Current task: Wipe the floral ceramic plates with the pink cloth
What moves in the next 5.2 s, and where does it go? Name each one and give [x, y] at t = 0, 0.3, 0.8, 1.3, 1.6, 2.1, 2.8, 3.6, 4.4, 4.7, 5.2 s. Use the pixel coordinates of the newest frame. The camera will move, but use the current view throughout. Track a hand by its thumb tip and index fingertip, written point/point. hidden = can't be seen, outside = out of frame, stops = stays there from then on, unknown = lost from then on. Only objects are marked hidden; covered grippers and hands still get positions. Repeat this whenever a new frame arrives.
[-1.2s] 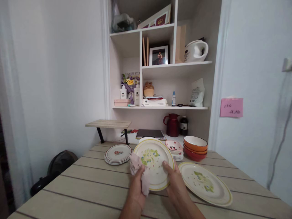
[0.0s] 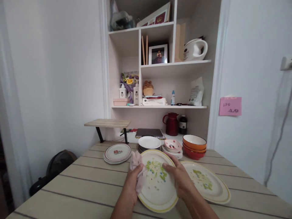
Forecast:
yellow-rimmed floral plate: [156, 181] [156, 174] [157, 163] [155, 172] [159, 180] [158, 167] [157, 174] [156, 181] [154, 165] [154, 169] [155, 163]
pink cloth: [139, 171] [140, 171] [146, 173] [137, 168] [141, 173] [143, 171] [140, 171] [139, 170] [139, 172] [136, 166] [168, 181]
right hand: [163, 164]/[165, 153] [165, 161]/[169, 152] [165, 160]/[173, 153] [168, 158]/[166, 148] [165, 163]/[162, 153] [166, 159]/[172, 151] [168, 157]/[168, 149] [163, 165]/[163, 155] [164, 158]/[158, 157] [162, 160]/[155, 160] [165, 160]/[163, 158]

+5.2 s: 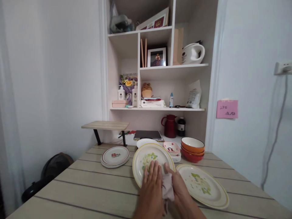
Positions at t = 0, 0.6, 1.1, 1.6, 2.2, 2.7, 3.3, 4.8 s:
yellow-rimmed floral plate: [153, 167] [148, 174] [149, 173] [149, 172] [146, 179] [167, 159] [163, 162] [156, 167]
pink cloth: [167, 186] [151, 160] [153, 169] [146, 159] [143, 163] [136, 166] [130, 166] [140, 169]
left hand: [157, 193]/[162, 166] [147, 163]/[145, 144] [152, 188]/[156, 166] [143, 170]/[148, 161] [138, 169]/[143, 161] [134, 171]/[134, 165] [130, 165]/[128, 158] [132, 166]/[133, 160]
right hand: [163, 163]/[162, 161] [158, 166]/[152, 165] [157, 166]/[150, 166] [161, 163]/[152, 161] [155, 167]/[149, 166] [176, 161]/[172, 159] [170, 160]/[168, 157] [163, 162]/[160, 159]

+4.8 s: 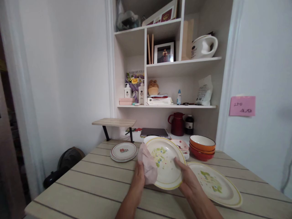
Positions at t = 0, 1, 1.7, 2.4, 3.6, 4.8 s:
yellow-rimmed floral plate: [164, 163] [162, 179] [159, 166] [159, 180] [160, 167] [161, 173]
pink cloth: [148, 164] [144, 174] [145, 168] [143, 171] [145, 168] [145, 170]
left hand: [140, 161]/[141, 155] [147, 165]/[147, 161] [148, 161]/[150, 159] [147, 164]/[144, 158] [148, 162]/[151, 161] [147, 163]/[149, 162]
right hand: [172, 158]/[168, 155] [168, 165]/[167, 155] [169, 161]/[174, 154] [165, 165]/[164, 153] [170, 160]/[176, 154] [169, 161]/[173, 154]

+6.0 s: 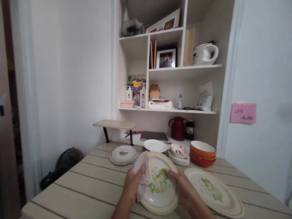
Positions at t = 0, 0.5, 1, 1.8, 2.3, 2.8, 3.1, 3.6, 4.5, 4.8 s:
yellow-rimmed floral plate: [158, 182] [157, 182] [158, 183] [158, 183] [165, 184] [163, 187] [161, 188] [159, 176] [155, 181] [158, 184]
pink cloth: [142, 173] [142, 174] [141, 174] [143, 174] [145, 173] [143, 181] [142, 181] [140, 180] stops
left hand: [145, 168]/[146, 167] [145, 167]/[146, 166] [145, 167]/[146, 166] [146, 166]/[149, 166] [145, 168]/[138, 154] [145, 167]/[144, 159] [147, 167]/[146, 164] unknown
right hand: [164, 170]/[162, 163] [164, 169]/[161, 162] [165, 170]/[161, 163] [166, 170]/[163, 162] [170, 170]/[168, 159] [167, 172]/[165, 161] [166, 173]/[165, 161] [170, 166]/[175, 159] [166, 171]/[166, 157] [166, 170]/[165, 157]

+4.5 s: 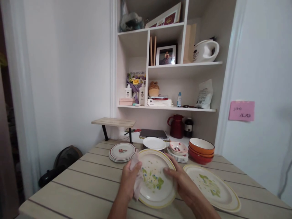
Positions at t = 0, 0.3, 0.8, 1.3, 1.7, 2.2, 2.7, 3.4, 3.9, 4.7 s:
yellow-rimmed floral plate: [155, 178] [157, 181] [159, 175] [156, 171] [156, 170] [154, 170] [157, 178] [157, 178] [153, 168] [155, 179]
pink cloth: [137, 176] [139, 177] [145, 179] [144, 178] [144, 176] [141, 176] [138, 176] [141, 176] [143, 177] [138, 175]
left hand: [141, 163]/[139, 158] [145, 164]/[143, 159] [145, 163]/[144, 161] [143, 164]/[145, 162] [146, 165]/[147, 161] [145, 165]/[143, 159] stops
right hand: [166, 168]/[166, 154] [165, 167]/[165, 155] [169, 163]/[172, 156] [165, 165]/[169, 160] [166, 165]/[168, 160] [163, 166]/[165, 159] [167, 167]/[165, 154] [168, 172]/[169, 156] [165, 165]/[170, 156] [164, 169]/[162, 157]

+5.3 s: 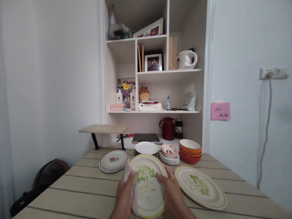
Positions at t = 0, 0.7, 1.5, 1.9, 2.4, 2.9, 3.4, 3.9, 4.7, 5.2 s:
yellow-rimmed floral plate: [147, 186] [147, 177] [150, 188] [149, 188] [149, 178] [146, 177] [146, 179] [146, 179] [144, 182] [148, 184]
pink cloth: [132, 187] [136, 188] [130, 187] [131, 187] [138, 188] [135, 188] [134, 187] [133, 186] [130, 186] [132, 187]
right hand: [157, 174]/[161, 162] [155, 170]/[160, 162] [156, 179]/[154, 163] [155, 173]/[158, 163] [160, 169]/[165, 162] [155, 171]/[156, 163] [155, 173]/[151, 168] [155, 173]/[152, 166] [153, 173]/[147, 167] [153, 170]/[151, 168]

